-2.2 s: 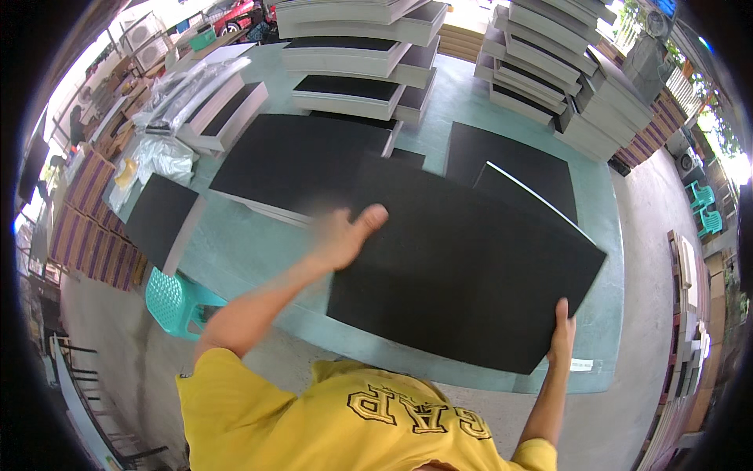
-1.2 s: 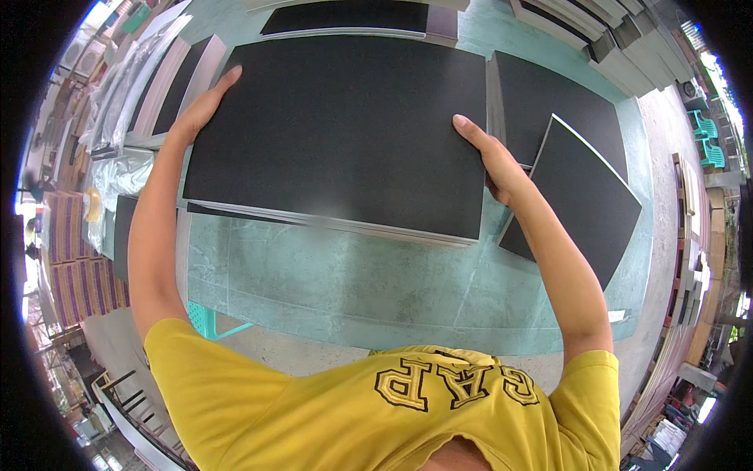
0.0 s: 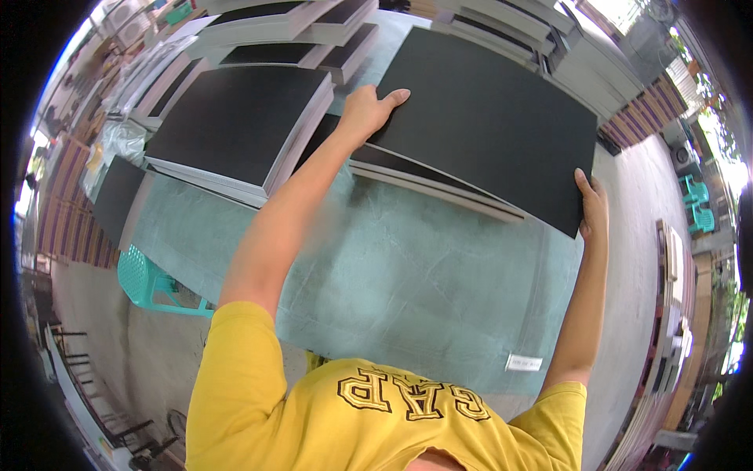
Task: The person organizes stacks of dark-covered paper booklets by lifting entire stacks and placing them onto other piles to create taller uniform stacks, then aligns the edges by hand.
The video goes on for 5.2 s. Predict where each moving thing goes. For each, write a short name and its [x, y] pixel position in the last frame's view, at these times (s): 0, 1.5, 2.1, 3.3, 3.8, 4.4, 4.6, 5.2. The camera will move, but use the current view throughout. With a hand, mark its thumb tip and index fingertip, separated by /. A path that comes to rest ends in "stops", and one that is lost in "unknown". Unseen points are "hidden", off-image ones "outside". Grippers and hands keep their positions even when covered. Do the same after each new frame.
thick stack of black-covered booklets: [488, 127] [475, 245] [466, 276] [494, 319] [512, 322] [441, 305] stops
left hand: [406, 103]/[376, 108] [417, 239]/[389, 229] [365, 265]/[365, 194] [293, 199]/[327, 164] [343, 242]/[340, 172] [344, 250]/[311, 206] [334, 248]/[321, 225] [345, 261]/[334, 228]
right hand: [570, 175]/[566, 182] [566, 252]/[547, 258] [578, 353]/[586, 315] [567, 351]/[594, 324] [573, 361]/[581, 323] [376, 263]/[351, 188] [362, 262]/[348, 200] [377, 237]/[354, 189]

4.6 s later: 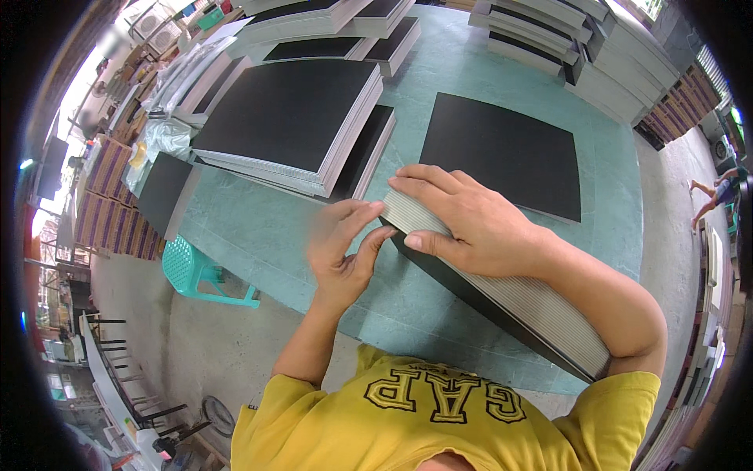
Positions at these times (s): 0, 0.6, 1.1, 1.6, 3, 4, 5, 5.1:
left hand: [388, 231]/[376, 206] [399, 243]/[389, 209] [398, 247]/[395, 209] [405, 240]/[378, 203] [409, 248]/[385, 192] [400, 219]/[394, 183] [398, 228]/[382, 196] [401, 227]/[387, 197]
right hand: [417, 243]/[402, 181] [432, 218]/[408, 171] [432, 216]/[406, 174] [446, 226]/[432, 215] [449, 230]/[439, 222] [450, 205]/[420, 157] [446, 212]/[443, 208] [447, 212]/[443, 208]

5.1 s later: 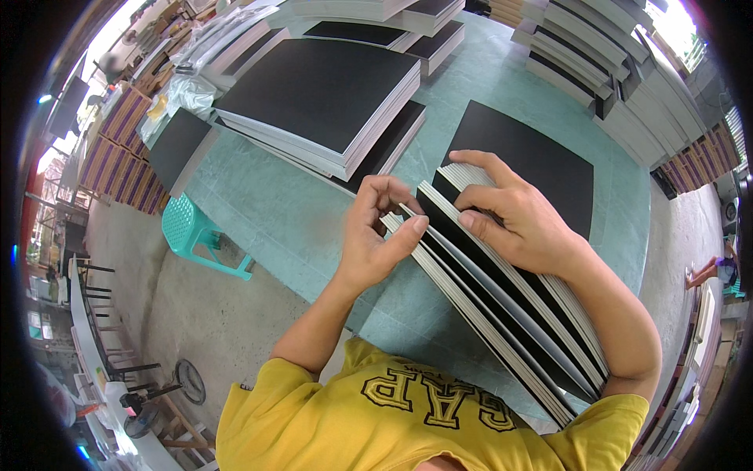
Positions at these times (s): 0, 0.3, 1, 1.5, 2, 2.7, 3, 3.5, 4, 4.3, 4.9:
left hand: [422, 224]/[411, 192] [430, 216]/[418, 179] [435, 218]/[438, 172] [435, 218]/[420, 160] [435, 220]/[435, 174] [440, 212]/[437, 159] [442, 212]/[449, 160] [440, 212]/[441, 168] [437, 214]/[432, 171] [443, 215]/[441, 161] [449, 211]/[444, 150]
right hand: [470, 218]/[465, 214] [486, 218]/[462, 208] [480, 208]/[460, 157] [474, 202]/[462, 153] [477, 199]/[464, 151] [479, 198]/[464, 144] [479, 197]/[468, 136] [480, 188]/[479, 176] [476, 198]/[480, 186] [475, 198]/[476, 190] [492, 183]/[487, 141]

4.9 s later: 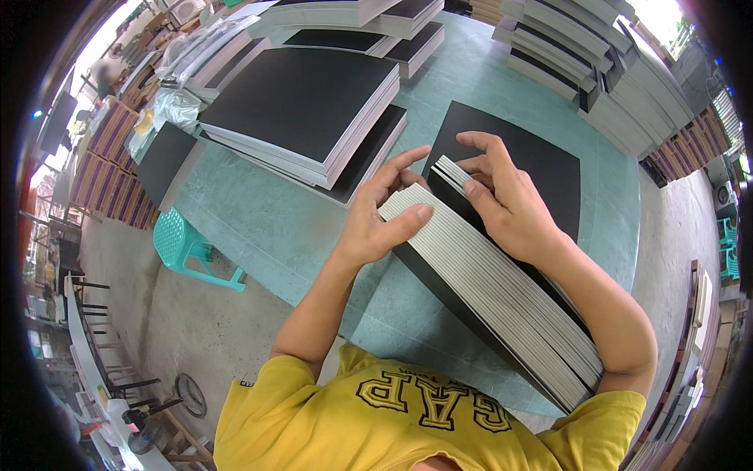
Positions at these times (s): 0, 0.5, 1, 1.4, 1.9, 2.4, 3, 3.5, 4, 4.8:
thick stack of black-covered booklets: [492, 294] [492, 294] [493, 294] [492, 294] [490, 297] [472, 286] [497, 281] [376, 183] [271, 90] [265, 79]
left hand: [428, 216]/[423, 154] [427, 213]/[430, 162] [421, 214]/[421, 164] [420, 214]/[416, 178] [424, 223]/[423, 156] [421, 198]/[439, 175] [416, 232]/[431, 200] [276, 113]/[288, 136] [228, 55]/[231, 54] [368, 260]/[376, 241]
right hand: [471, 184]/[465, 142] [467, 179]/[457, 147] [465, 180]/[467, 183] [468, 180]/[466, 181] [465, 188]/[470, 185] [530, 370]/[578, 283] [575, 366]/[590, 346] [565, 295]/[560, 280] [330, 63]/[347, 98] [604, 300]/[589, 312]

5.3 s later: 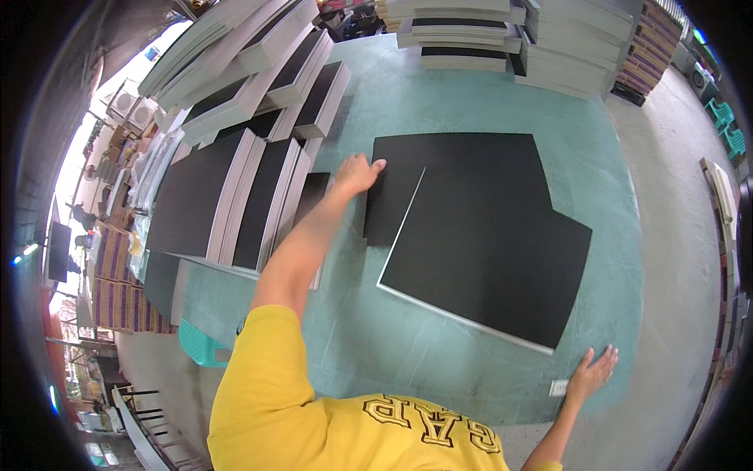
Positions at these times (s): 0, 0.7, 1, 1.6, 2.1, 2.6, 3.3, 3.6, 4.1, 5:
thin stack of black-covered booklets: [485, 259] [485, 259] [485, 259] [485, 259] [485, 259] [485, 259] [485, 259] [485, 259] [485, 259] [464, 187]
thin stack of black-covered booklets: [459, 165] [459, 165] [459, 165] [459, 165] [459, 165] [459, 165] [459, 165] [459, 165] [459, 165] [463, 192]
left hand: [382, 165]/[358, 158] [345, 138]/[334, 128] [302, 132]/[293, 131] [283, 102]/[274, 80] [261, 69]/[248, 43] [221, 39]/[197, 14] [327, 298]/[316, 282] [285, 289]/[270, 274] [200, 271]/[182, 262] [386, 211]/[363, 199]

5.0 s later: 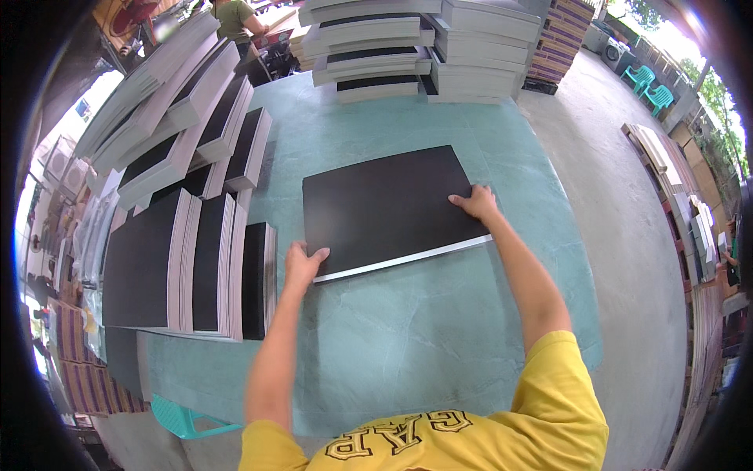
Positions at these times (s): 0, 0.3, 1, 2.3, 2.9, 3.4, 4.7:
thin stack of black-covered booklets: [394, 212] [387, 228] [553, 372] [493, 339] [511, 320] [500, 317] hidden
thin stack of black-covered booklets: [394, 217] [384, 232] [552, 377] [491, 346] [507, 327] [494, 324] hidden
left hand: [325, 249]/[300, 243] [303, 232]/[303, 239] [501, 328]/[485, 308] [357, 362]/[346, 344] [251, 451]/[252, 446] [248, 455]/[251, 454] [214, 454]/[213, 450]
right hand: [450, 192]/[474, 184] [440, 219]/[465, 218] [588, 422]/[583, 414] [536, 400]/[527, 387] [516, 363]/[509, 359] [509, 374]/[510, 371] unknown

